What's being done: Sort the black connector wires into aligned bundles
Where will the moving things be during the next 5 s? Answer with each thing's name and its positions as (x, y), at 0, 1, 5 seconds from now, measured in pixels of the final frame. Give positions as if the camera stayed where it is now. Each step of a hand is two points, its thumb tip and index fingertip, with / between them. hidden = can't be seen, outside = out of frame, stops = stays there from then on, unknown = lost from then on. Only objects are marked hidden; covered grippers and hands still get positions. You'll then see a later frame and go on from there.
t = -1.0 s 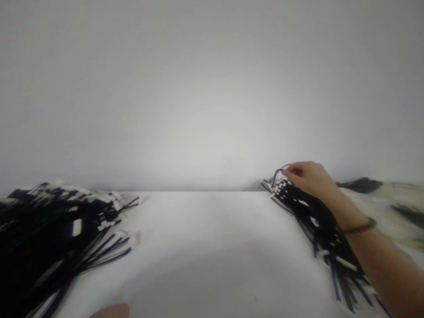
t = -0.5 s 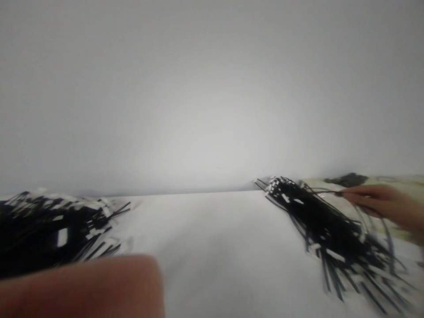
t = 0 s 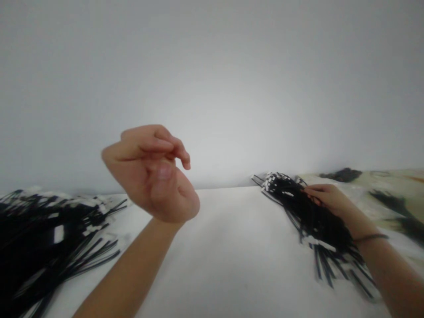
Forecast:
black wire harness with white connectors: (311, 196) (336, 186) (201, 200)
left hand: (181, 155)/(174, 154) (224, 158)/(226, 160) (183, 145)/(192, 143)
right hand: (304, 190)/(303, 193) (328, 178)/(327, 178) unknown

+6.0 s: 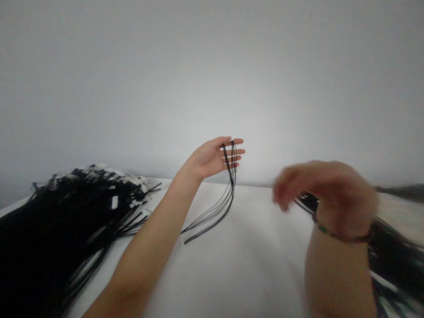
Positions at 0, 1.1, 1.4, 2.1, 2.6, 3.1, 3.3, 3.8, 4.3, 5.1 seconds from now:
black wire harness with white connectors: (230, 196) (265, 158) (264, 159) (224, 206) (226, 215) (223, 209) stops
left hand: (230, 138)/(241, 141) (253, 162)/(265, 183) (226, 153)/(234, 153) (222, 177)/(226, 182) (217, 191)/(222, 189) (223, 186)/(224, 184) stops

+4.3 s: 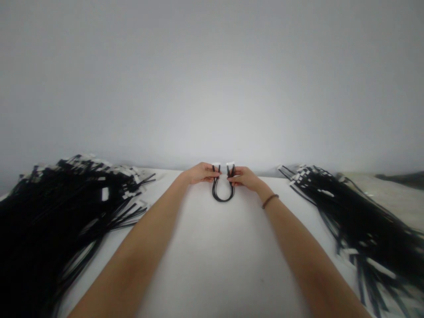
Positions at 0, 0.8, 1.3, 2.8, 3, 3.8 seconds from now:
left hand: (219, 176)/(220, 174) (219, 176)/(220, 175) (219, 176)/(220, 174) (225, 165)/(228, 168) stops
right hand: (229, 181)/(228, 176) (229, 181)/(227, 175) (229, 180)/(228, 175) (228, 169)/(227, 169) stops

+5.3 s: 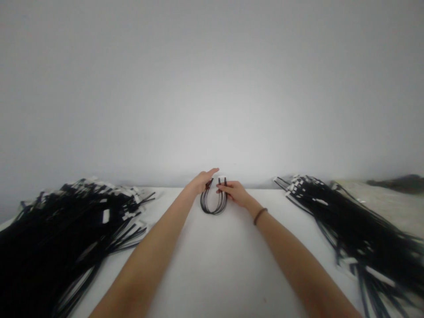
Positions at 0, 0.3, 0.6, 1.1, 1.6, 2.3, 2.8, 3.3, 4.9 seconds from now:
black wire harness with white connectors: (213, 212) (218, 208) (219, 208) (216, 204) (221, 211) (222, 211) (232, 208) (232, 224) (232, 232)
left hand: (219, 171)/(217, 175) (210, 179)/(210, 180) (212, 188)/(214, 183) (207, 173)/(209, 175) (214, 183)/(216, 180) (215, 181)/(217, 179) (209, 201)/(222, 192) (226, 183)/(228, 186) (229, 190)/(229, 193)
right hand: (220, 187)/(217, 190) (226, 186)/(224, 185) (226, 186)/(225, 185) (227, 186)/(225, 185) (226, 187)/(225, 186) (227, 187)/(225, 185) (228, 189)/(226, 185) (229, 184)/(227, 186) (230, 190)/(229, 185)

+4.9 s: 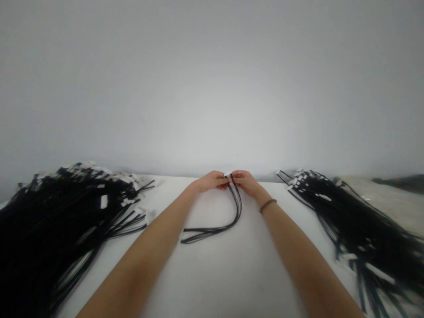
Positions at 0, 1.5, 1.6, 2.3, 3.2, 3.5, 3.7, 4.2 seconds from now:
black wire harness with white connectors: (232, 223) (232, 216) (235, 211) (229, 217) stops
left hand: (231, 181)/(230, 184) outside/(266, 301) (223, 282)/(261, 257) (226, 175)/(228, 177) (229, 169)/(230, 172) stops

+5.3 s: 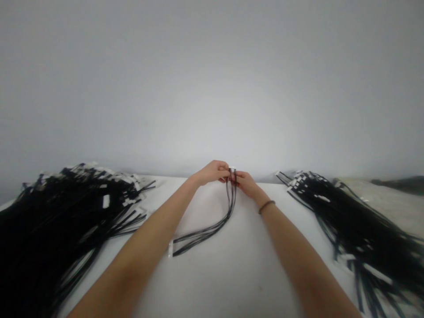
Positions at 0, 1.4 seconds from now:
black wire harness with white connectors: (226, 219) (225, 228)
right hand: (231, 178)/(229, 178) (224, 184)/(224, 182)

